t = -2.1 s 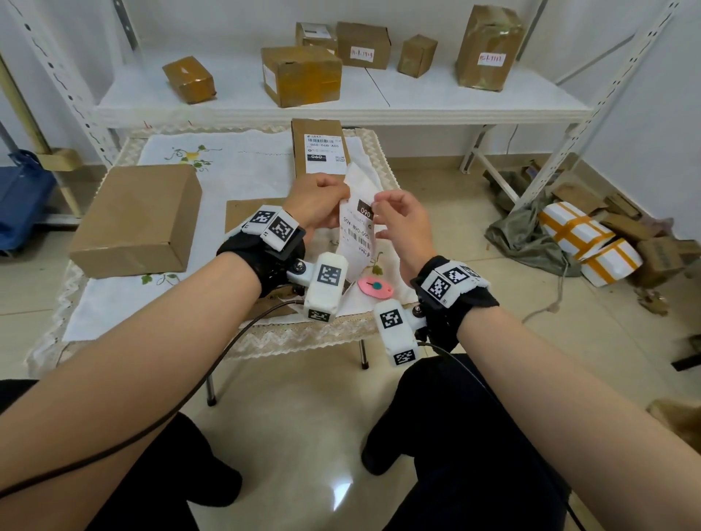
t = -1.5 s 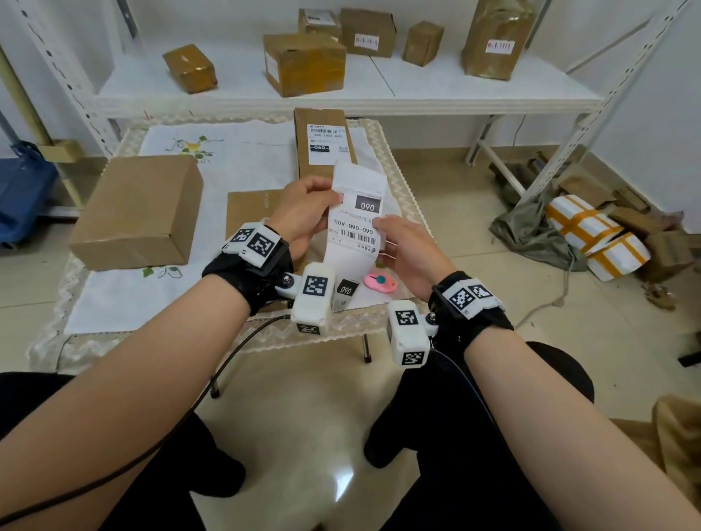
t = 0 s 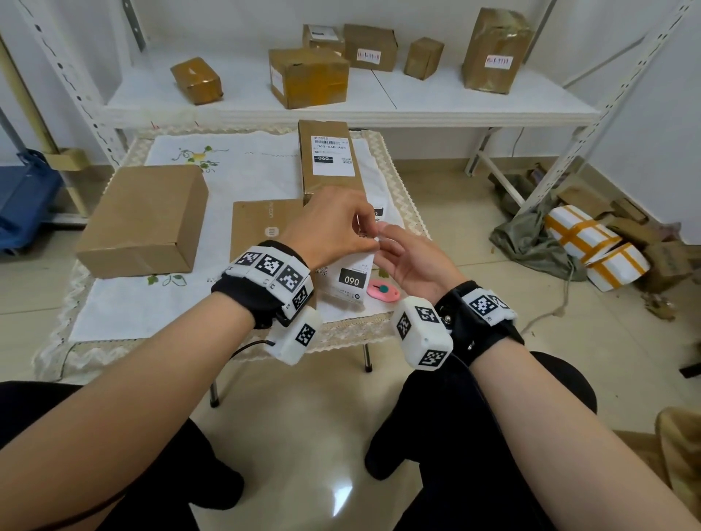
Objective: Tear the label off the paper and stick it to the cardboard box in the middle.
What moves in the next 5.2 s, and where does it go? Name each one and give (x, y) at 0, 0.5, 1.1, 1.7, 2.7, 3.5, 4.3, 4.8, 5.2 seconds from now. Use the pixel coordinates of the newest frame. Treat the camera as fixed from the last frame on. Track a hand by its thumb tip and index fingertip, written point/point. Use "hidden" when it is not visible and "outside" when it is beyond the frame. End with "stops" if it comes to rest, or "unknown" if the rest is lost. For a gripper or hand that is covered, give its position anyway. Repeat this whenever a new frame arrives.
white shipping label: (376, 212) (374, 207) (370, 200) (371, 199) (358, 202) (344, 194) (335, 192) (321, 187) (312, 189)
label backing paper strip: (353, 261) (354, 258) (357, 253) (354, 252) (359, 255) (368, 247) (376, 222) (375, 223) (382, 226)
left hand: (382, 243)/(374, 237) (386, 235)/(377, 230) (375, 219)/(377, 222) (376, 217)/(376, 218) (338, 185)/(341, 190) (316, 174)/(322, 175) (309, 159)/(315, 161) (291, 153)/(298, 154) (276, 152)/(284, 156)
right hand: (376, 228)/(371, 230) (377, 241)/(380, 227) (375, 233)/(380, 222) (368, 232)/(371, 220) (374, 234)/(383, 232) (381, 235)/(391, 234) (389, 242)/(393, 238) (393, 242)/(394, 238) (404, 250)/(404, 242)

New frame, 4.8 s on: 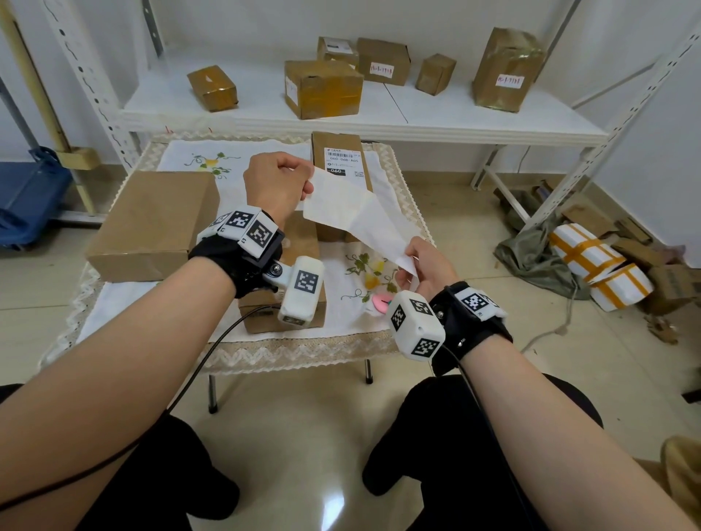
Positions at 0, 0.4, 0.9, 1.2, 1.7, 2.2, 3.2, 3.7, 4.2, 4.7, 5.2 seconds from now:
white shipping label: (335, 201) (325, 203) (332, 183) (344, 175) (343, 180) (293, 200) (279, 215) (282, 223) (280, 238) (282, 245) (282, 248)
label backing paper strip: (387, 239) (393, 242) (394, 252) (380, 254) (370, 256) (405, 237) stops
left hand: (307, 166)/(314, 168) (292, 165)/(299, 169) (299, 151)/(304, 153) (303, 146)/(308, 146) (307, 145)/(311, 144) (265, 145)/(267, 146) (250, 174)/(255, 177) (266, 226)/(256, 216) (263, 244)/(245, 223) (272, 243)/(247, 223) (277, 249)/(249, 228)
right hand: (403, 258)/(405, 254) (414, 266)/(414, 259) (418, 266)/(416, 258) (403, 246)/(409, 243) (406, 228)/(410, 229) (326, 195)/(317, 206) (296, 230)/(292, 221) (302, 235)/(300, 224) (301, 249)/(307, 236) (294, 247)/(312, 232) (289, 248)/(311, 230)

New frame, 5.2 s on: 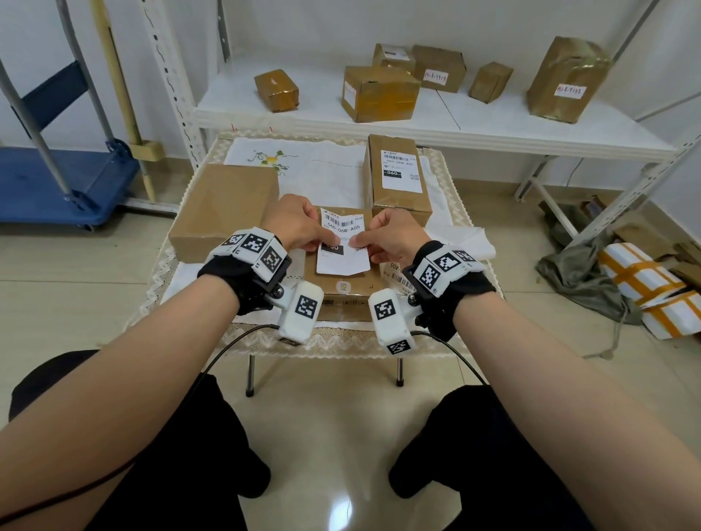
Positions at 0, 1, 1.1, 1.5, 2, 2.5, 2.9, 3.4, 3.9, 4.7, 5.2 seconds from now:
left hand: (338, 242)/(315, 221) (347, 245)/(319, 228) (347, 245)/(319, 228) (347, 246)/(319, 227) (348, 247)/(321, 228) (347, 247)/(319, 226) (347, 246)/(316, 225) (338, 245)/(318, 230) (335, 246)/(317, 227) (309, 214)/(304, 212) (309, 222)/(310, 206)
right hand: (349, 243)/(372, 227) (349, 245)/(371, 229) (349, 244)/(371, 229) (349, 246)/(370, 228) (352, 245)/(371, 231) (354, 246)/(366, 233) (340, 212)/(360, 214) (323, 215)/(327, 192) (320, 208)/(322, 180) (329, 199)/(336, 178) (331, 192)/(339, 172)

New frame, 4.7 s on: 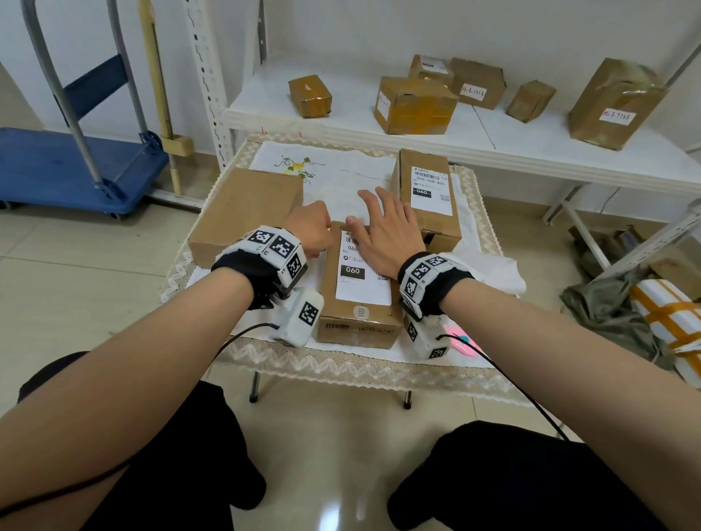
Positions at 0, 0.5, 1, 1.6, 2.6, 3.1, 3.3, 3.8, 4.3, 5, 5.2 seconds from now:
left hand: (332, 230)/(328, 227) (332, 237)/(334, 220) (330, 237)/(334, 222) (353, 236)/(347, 233) (340, 243)/(333, 221) (343, 240)/(339, 222) (346, 247)/(338, 225) (345, 243)/(337, 224) (344, 245)/(340, 222) (314, 217)/(318, 220) (311, 213)/(323, 224)
right hand: (354, 216)/(364, 193) (357, 208)/(367, 187) (364, 200)/(373, 181) (371, 208)/(369, 189) (342, 212)/(347, 183) (346, 232)/(349, 195) (341, 246)/(344, 203) (346, 233)/(349, 194) (351, 242)/(354, 206) (337, 235)/(340, 202) (320, 247)/(323, 211)

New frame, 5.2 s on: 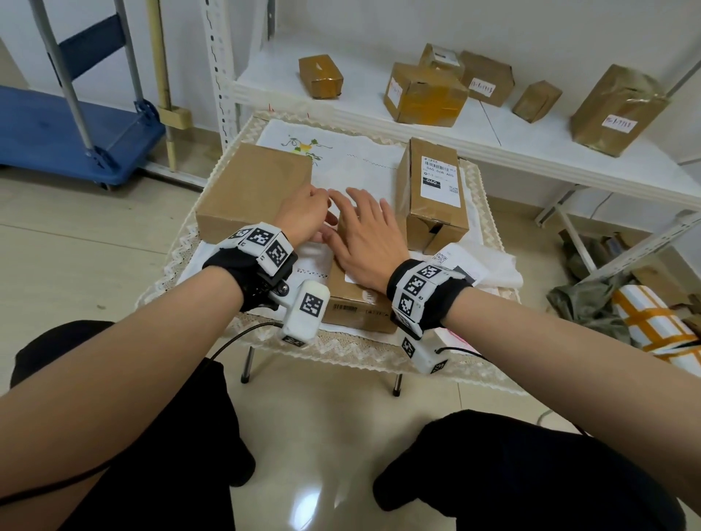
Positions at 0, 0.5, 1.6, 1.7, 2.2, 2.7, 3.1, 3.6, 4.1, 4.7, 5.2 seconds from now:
left hand: (324, 194)/(334, 205) (324, 181)/(333, 204) (330, 165)/(341, 189) (330, 166)/(339, 189) (333, 166)/(339, 190) (354, 185)/(348, 201) (379, 243)/(358, 204) (388, 209)/(377, 193) (393, 209)/(379, 199) (393, 240)/(402, 210) (382, 220)/(381, 184)
right hand: (331, 228)/(335, 193) (342, 210)/(350, 180) (332, 217)/(345, 180) (332, 217)/(345, 179) (338, 195)/(346, 165) (366, 188)/(372, 172) (379, 214)/(377, 201) (402, 223)/(398, 189) (401, 217)/(401, 185) (401, 200)/(409, 172) (397, 202)/(403, 175)

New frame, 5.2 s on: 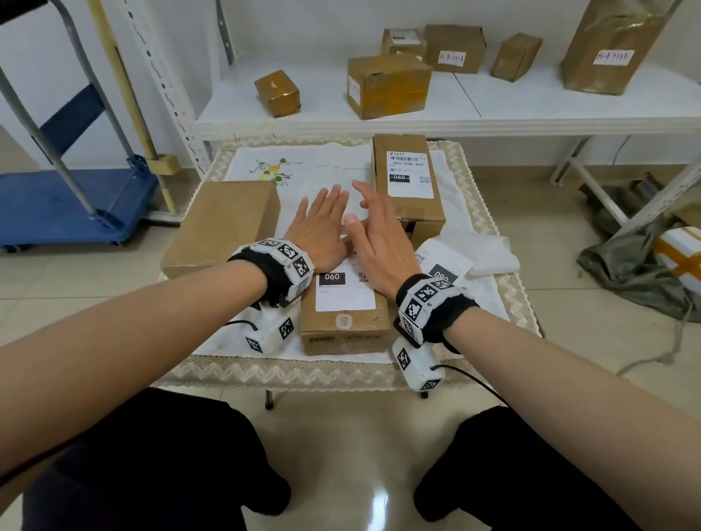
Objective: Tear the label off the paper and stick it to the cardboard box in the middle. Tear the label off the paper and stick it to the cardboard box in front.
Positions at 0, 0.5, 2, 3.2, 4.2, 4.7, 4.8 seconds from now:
white shipping label: (345, 274) (345, 274) (343, 267) (330, 229) (330, 189) stops
small cardboard box with round seals: (345, 291) (345, 291) (343, 289) (331, 249) (328, 207) stops
left hand: (350, 231)/(344, 193) (346, 241)/(331, 203) (343, 278)/(328, 292) (319, 245)/(316, 253) (313, 218)/(309, 219) (303, 203)/(297, 212) (285, 193)/(282, 203)
right hand: (352, 213)/(355, 183) (356, 230)/(349, 202) (360, 261)/(385, 243) (347, 257)/(356, 271) (353, 223)/(350, 230) (349, 235)/(346, 241) (334, 235)/(331, 243)

